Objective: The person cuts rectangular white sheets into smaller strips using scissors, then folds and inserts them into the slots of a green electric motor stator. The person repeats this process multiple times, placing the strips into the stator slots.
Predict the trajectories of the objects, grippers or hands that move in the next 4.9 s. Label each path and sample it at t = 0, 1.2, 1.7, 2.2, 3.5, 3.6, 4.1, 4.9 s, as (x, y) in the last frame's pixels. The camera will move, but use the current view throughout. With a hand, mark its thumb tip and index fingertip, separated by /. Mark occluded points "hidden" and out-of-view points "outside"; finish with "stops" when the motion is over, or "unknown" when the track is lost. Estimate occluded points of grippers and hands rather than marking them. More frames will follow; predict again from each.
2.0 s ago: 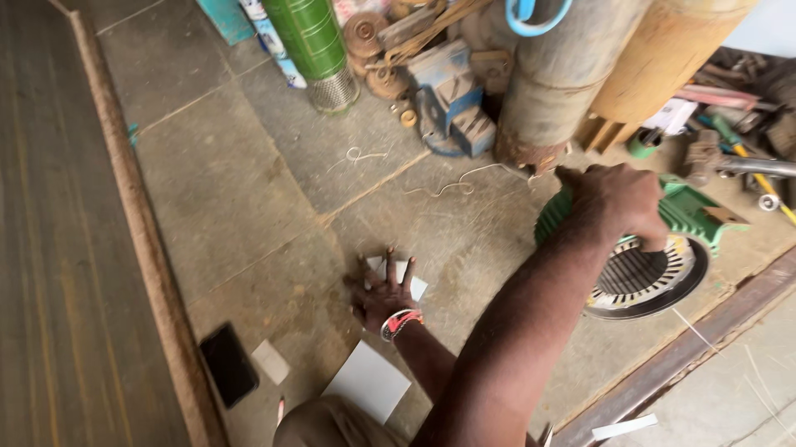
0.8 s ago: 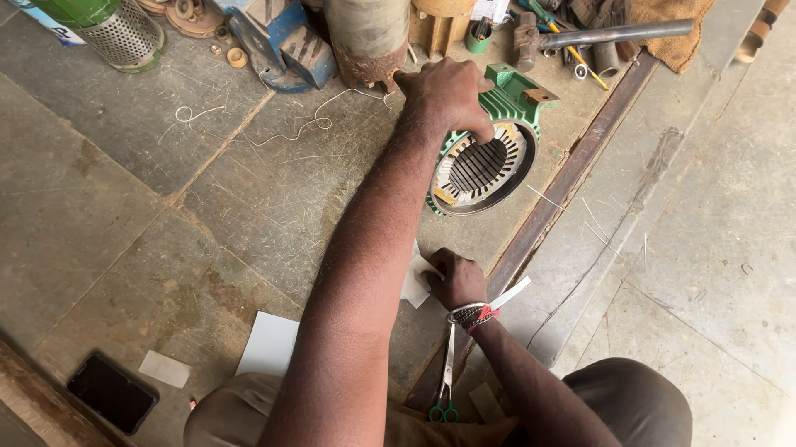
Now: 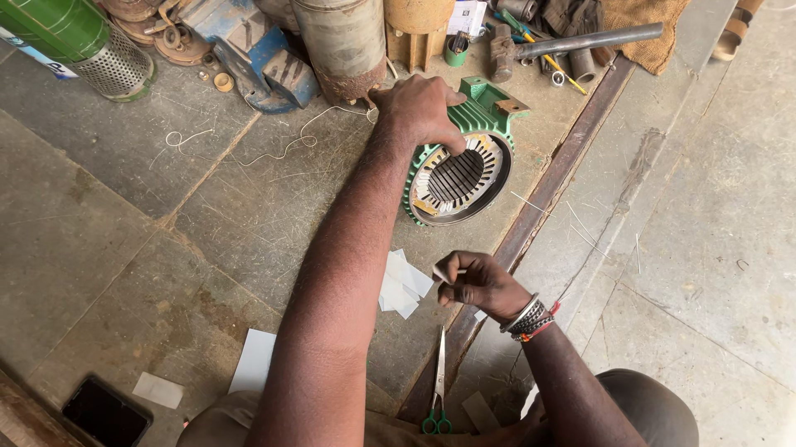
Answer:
white insulation paper strip: (442, 273) (487, 238) (479, 224) (479, 228) (482, 224) (481, 224) (476, 220) (476, 219)
left hand: (445, 158)/(458, 102) (446, 159)/(457, 103) (452, 158)/(462, 102) (455, 155)/(466, 101) (452, 156)/(465, 100) (451, 157)/(464, 100) (451, 156)/(465, 99) (461, 154)/(470, 104)
right hand: (451, 292)/(458, 283) (473, 252)/(484, 225) (465, 232)/(485, 213) (466, 236)/(481, 218) (468, 229)/(491, 224) (469, 229)/(490, 224) (467, 218)/(478, 219) (462, 222)/(478, 222)

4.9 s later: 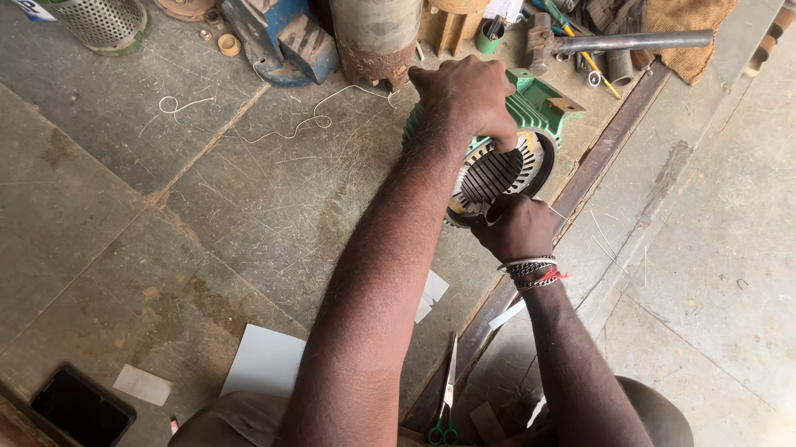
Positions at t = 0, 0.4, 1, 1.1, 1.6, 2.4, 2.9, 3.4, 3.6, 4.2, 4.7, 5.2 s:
green electric motor stator: (495, 156) (495, 158) (492, 156) (491, 155) (492, 156) (488, 157) (486, 157) (485, 157) (483, 157) (479, 154) (482, 152) (488, 151)
white insulation paper strip: (490, 217) (487, 214) (484, 209) (482, 205) (483, 210) (474, 208) (477, 207) (475, 205) (474, 206) (467, 200) (469, 200) hidden
left hand: (488, 149)/(501, 94) (493, 150)/(490, 108) (481, 150)/(499, 94) (481, 149)/(497, 92) (480, 150)/(496, 92) (477, 152)/(489, 90) (475, 153)/(488, 90) (473, 153)/(487, 90) (473, 151)/(486, 90) (467, 151)/(486, 92) (470, 149)/(487, 90) (473, 147)/(492, 87)
right hand: (475, 219)/(492, 220) (488, 207)/(492, 215) (483, 222)/(491, 225) (481, 212)/(486, 217) (484, 217)/(487, 222) (476, 214)/(479, 217) (470, 251)/(481, 213) (475, 269)/(478, 209) (475, 269)/(476, 209) (470, 264)/(471, 203) (479, 253)/(482, 216) (412, 269)/(424, 248)

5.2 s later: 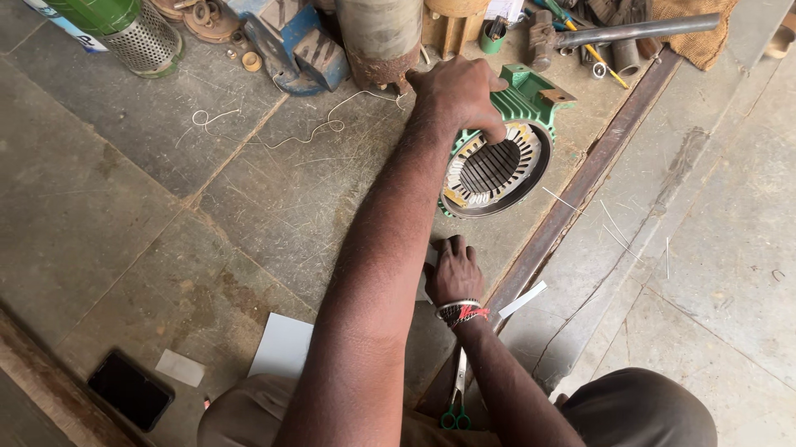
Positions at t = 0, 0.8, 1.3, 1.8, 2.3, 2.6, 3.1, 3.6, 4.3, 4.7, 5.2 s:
white insulation paper strip: hidden (524, 217) (512, 208) (508, 205) (512, 202) (513, 213) (510, 208) (507, 206) (498, 199) (491, 198) (490, 194)
right hand: (428, 266)/(439, 246) (516, 231)/(537, 210) (500, 209)/(512, 200) (500, 204)/(508, 194) (503, 199)/(512, 190) (505, 218)/(515, 204) (506, 212)/(512, 208) (505, 210)/(508, 207) (504, 242)/(500, 207) (500, 257)/(490, 204) (502, 261)/(488, 200)

